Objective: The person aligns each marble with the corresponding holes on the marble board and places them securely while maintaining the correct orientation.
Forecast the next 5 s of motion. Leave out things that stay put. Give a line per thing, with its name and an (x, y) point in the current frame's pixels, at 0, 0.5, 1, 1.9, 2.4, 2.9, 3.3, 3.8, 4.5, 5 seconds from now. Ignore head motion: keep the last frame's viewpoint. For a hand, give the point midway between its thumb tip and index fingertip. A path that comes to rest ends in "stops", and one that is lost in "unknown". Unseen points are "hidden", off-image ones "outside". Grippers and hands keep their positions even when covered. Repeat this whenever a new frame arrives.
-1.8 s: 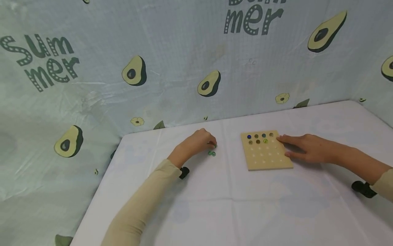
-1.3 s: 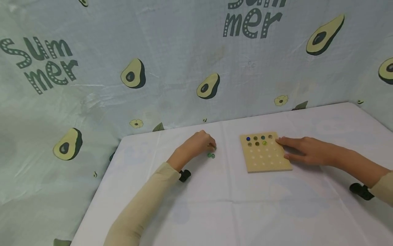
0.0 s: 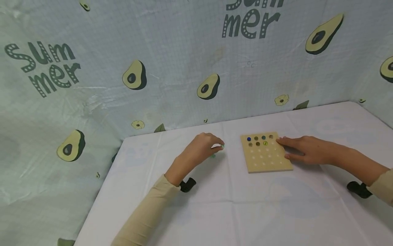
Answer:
green glass marble: (222, 146) (228, 146) (238, 144) (257, 141) (265, 141) (270, 140) (273, 139) hidden hidden hidden
left hand: (220, 148) (226, 147) (236, 145) (256, 143) (263, 144) (267, 142) (271, 141) stops

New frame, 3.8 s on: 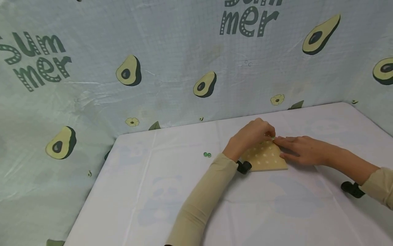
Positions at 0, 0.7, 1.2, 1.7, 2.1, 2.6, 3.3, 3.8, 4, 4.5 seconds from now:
left hand: (270, 140) (269, 142) (268, 141) (252, 138) (218, 143) (201, 151) (205, 154) stops

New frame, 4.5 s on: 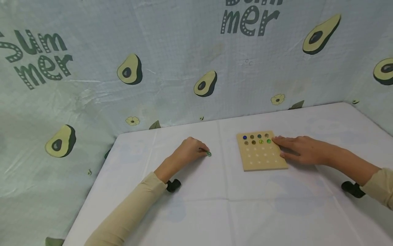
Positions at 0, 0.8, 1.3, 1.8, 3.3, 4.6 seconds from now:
green glass marble: (206, 152) (215, 150) (220, 151) (224, 150) (246, 148) hidden
left hand: (206, 153) (212, 151) (218, 152) (222, 151) (244, 150) (248, 146)

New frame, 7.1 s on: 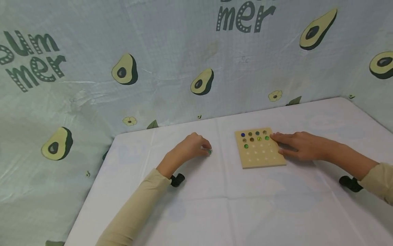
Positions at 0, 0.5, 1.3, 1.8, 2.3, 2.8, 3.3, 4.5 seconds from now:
green glass marble: (209, 152) (209, 152) (209, 151) (211, 148) (216, 148) (231, 147) (237, 144) (251, 141)
left hand: (207, 153) (207, 154) (208, 153) (209, 150) (214, 150) (229, 149) (235, 147) (249, 143)

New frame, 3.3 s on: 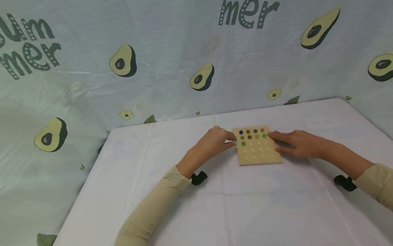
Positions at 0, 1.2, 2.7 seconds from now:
green glass marble: (236, 142) (249, 139) hidden
left hand: (233, 144) (247, 141) (251, 142)

